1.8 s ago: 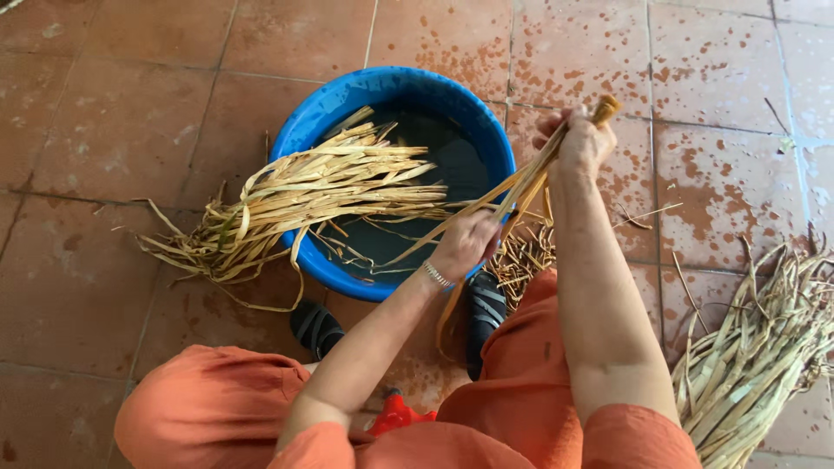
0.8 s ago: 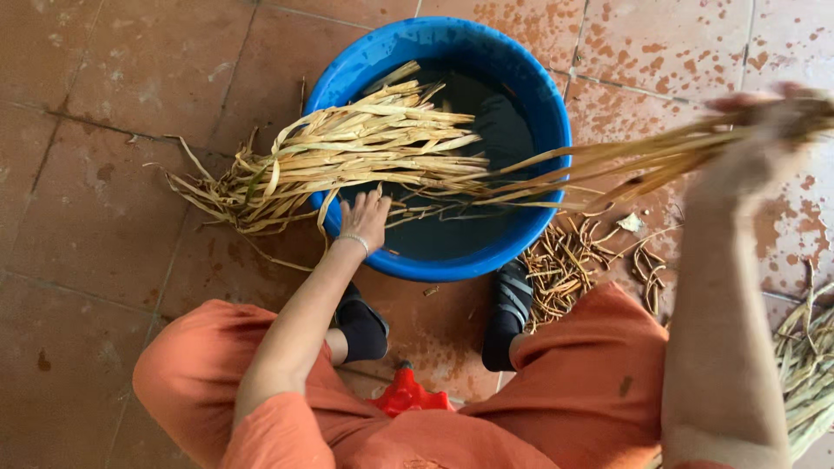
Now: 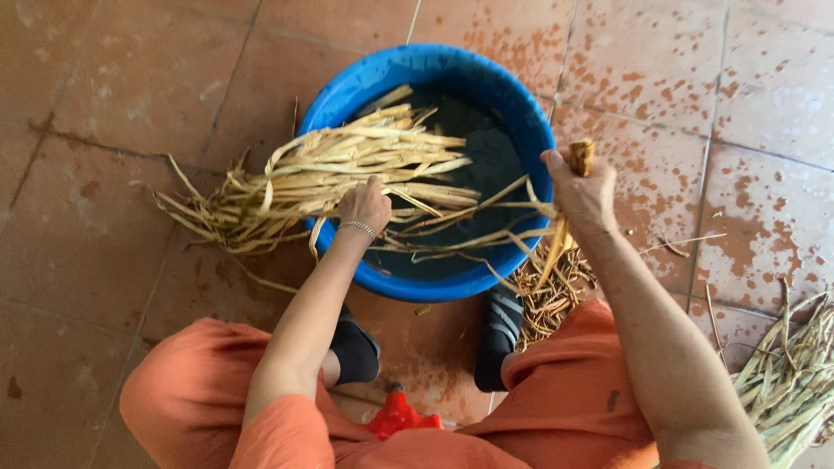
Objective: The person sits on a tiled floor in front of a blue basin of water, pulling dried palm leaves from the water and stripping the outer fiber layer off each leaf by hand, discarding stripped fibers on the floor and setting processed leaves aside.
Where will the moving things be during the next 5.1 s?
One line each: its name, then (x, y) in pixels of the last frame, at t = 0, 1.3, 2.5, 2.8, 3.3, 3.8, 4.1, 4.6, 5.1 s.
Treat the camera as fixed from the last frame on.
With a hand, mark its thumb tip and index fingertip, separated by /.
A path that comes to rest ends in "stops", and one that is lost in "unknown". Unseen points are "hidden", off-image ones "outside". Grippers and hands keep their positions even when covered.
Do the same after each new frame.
bunch of stripped palm leaves: (558, 232) (541, 214) (502, 225) (508, 215) (508, 202) (564, 198) (572, 212) (589, 214) (601, 222)
left hand: (381, 192)/(377, 186) (491, 235)/(489, 221) (486, 139)/(503, 155) (492, 142)/(496, 161) (526, 152)/(529, 180) (546, 221)/(544, 236) (511, 252)/(505, 261) (463, 280)/(461, 280) (425, 269)/(430, 244)
right hand: (548, 157)/(549, 158) (513, 148)/(517, 144) (496, 122)/(488, 139) (492, 126)/(480, 140) (549, 99)/(541, 105) (653, 107)/(641, 119) (691, 120)/(678, 131) (747, 151)/(729, 158) (795, 191)/(779, 197)

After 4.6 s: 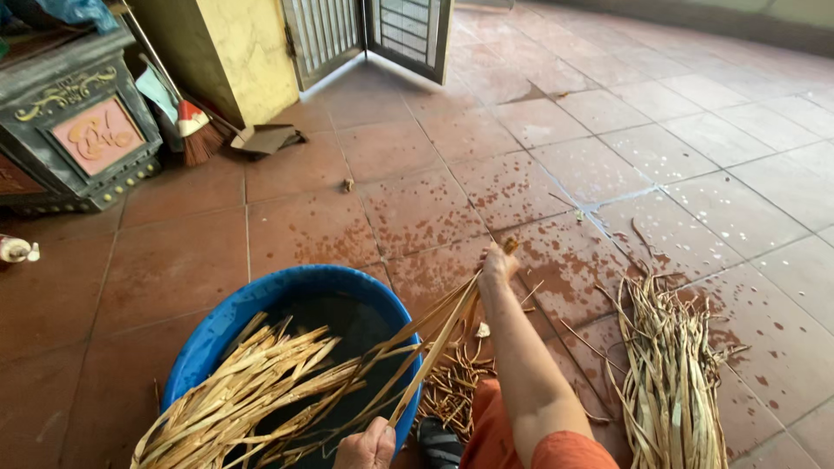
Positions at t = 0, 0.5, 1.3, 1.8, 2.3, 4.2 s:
bunch of stripped palm leaves: (443, 319) (456, 320) (386, 289) (354, 267) (332, 364) hidden
left hand: (392, 429)/(392, 431) (360, 447)/(354, 420) (375, 353)/(336, 283) (325, 351)/(327, 345) (299, 395)/(294, 398) (231, 426)/(227, 406)
right hand: (493, 237)/(488, 245) (529, 243)/(525, 250) (413, 213)/(404, 219) (392, 179)/(385, 184) (324, 318)/(339, 303) (752, 273)/(724, 266)

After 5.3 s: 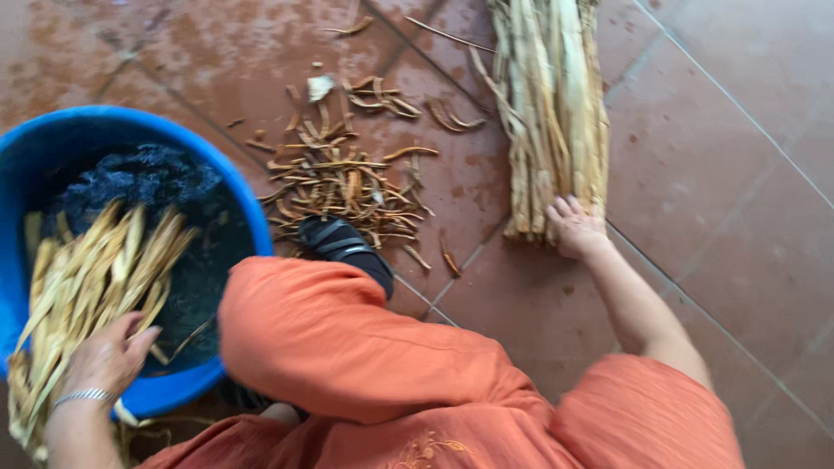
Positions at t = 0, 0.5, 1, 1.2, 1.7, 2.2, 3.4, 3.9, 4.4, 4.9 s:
small bunch of palm leaves: hidden hidden hidden (156, 261) (52, 238) outside outside outside outside outside
left hand: (154, 331)/(137, 315) (162, 329)/(149, 331) (149, 280)/(149, 274) (148, 289)/(128, 276) (59, 286)/(49, 277) outside outside outside outside outside
right hand: (563, 240)/(547, 206) (383, 125)/(374, 103) (62, 233)/(40, 215) (149, 212)/(141, 198) (10, 158)/(23, 131) (12, 238)/outside outside outside outside outside

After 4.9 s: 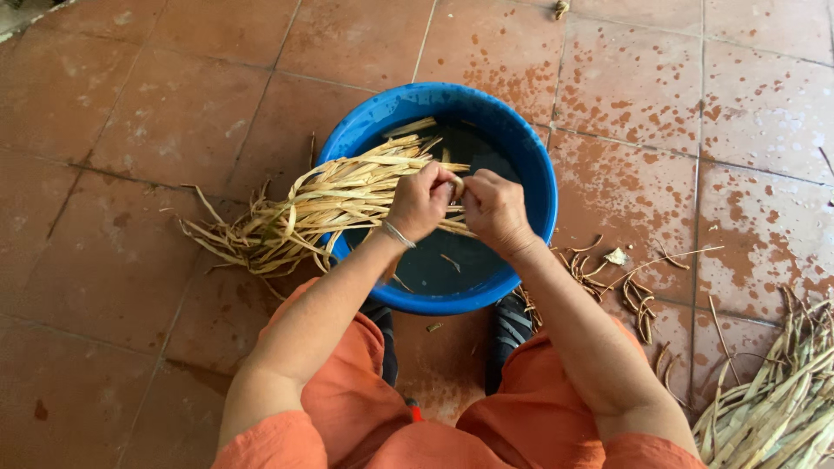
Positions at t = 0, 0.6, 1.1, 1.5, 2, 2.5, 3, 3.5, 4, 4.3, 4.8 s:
small bunch of palm leaves: (443, 186) (447, 159) (456, 181) (458, 211) (474, 195) (540, 211) (577, 242) (580, 279) (578, 300) (557, 307) (502, 236)
left hand: (448, 181)/(453, 178) (422, 179)/(424, 166) (417, 198)/(414, 197) (480, 173)/(492, 187) (504, 161)/(500, 196) (555, 208)/(545, 236) (570, 259)/(563, 266) (533, 310)/(519, 316) (485, 327)/(469, 326) (422, 321)/(414, 321) (411, 248)/(411, 242)
right hand: (467, 189)/(463, 190) (510, 175)/(494, 149) (556, 134)/(552, 133) (495, 153)/(505, 130) (509, 135)/(489, 143) (595, 130)/(579, 139) (670, 158)/(662, 158) (727, 184)/(726, 194) (800, 231)/(799, 230) outside (575, 196)/(570, 195)

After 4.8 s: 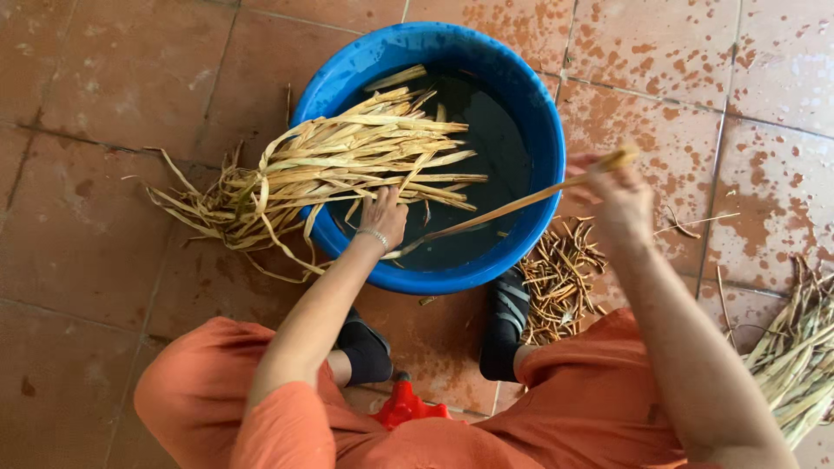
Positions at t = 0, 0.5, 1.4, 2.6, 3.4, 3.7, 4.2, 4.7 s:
small bunch of palm leaves: (502, 211) (480, 232) (499, 236) (574, 213) (522, 203) (527, 207) (538, 216) (512, 223)
left hand: (402, 218)/(402, 212) (419, 188)/(430, 181) (498, 171)/(508, 174) (456, 261)/(449, 262) (408, 207)/(411, 199) (444, 198)/(450, 179) (484, 186)/(483, 178) (504, 164)/(512, 171)
right hand: (588, 167)/(582, 164) (555, 168)/(545, 175) (505, 158)/(492, 164) (801, 128)/(769, 137) (630, 122)/(619, 125) (563, 140)/(548, 150) (555, 139)/(549, 144) (512, 151)/(503, 150)

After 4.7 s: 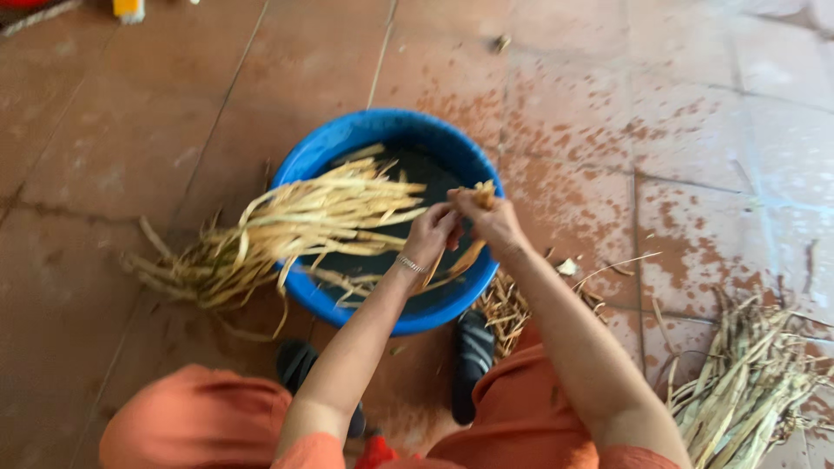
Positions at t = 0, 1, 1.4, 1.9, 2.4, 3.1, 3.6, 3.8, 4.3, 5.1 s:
small bunch of palm leaves: (467, 258) (487, 211) (488, 237) (507, 235) (468, 232) (483, 259) (465, 246) (457, 240) (474, 203) (485, 219)
left hand: (455, 210)/(462, 216) (483, 214)/(487, 234) (465, 271)/(462, 282) (402, 305)/(399, 306) (374, 263)/(376, 255) (418, 219)/(415, 217) (453, 200)/(463, 203) (463, 192)/(470, 209) (475, 198)/(471, 212) (463, 254)/(457, 261)
right hand: (460, 198)/(453, 199) (514, 153)/(507, 157) (568, 151)/(563, 154) (659, 162)/(638, 168) (513, 170)/(501, 170) (479, 190)/(473, 201) (462, 187)/(451, 189) (465, 175)/(451, 185) (495, 141)/(486, 152) (573, 147)/(574, 149)

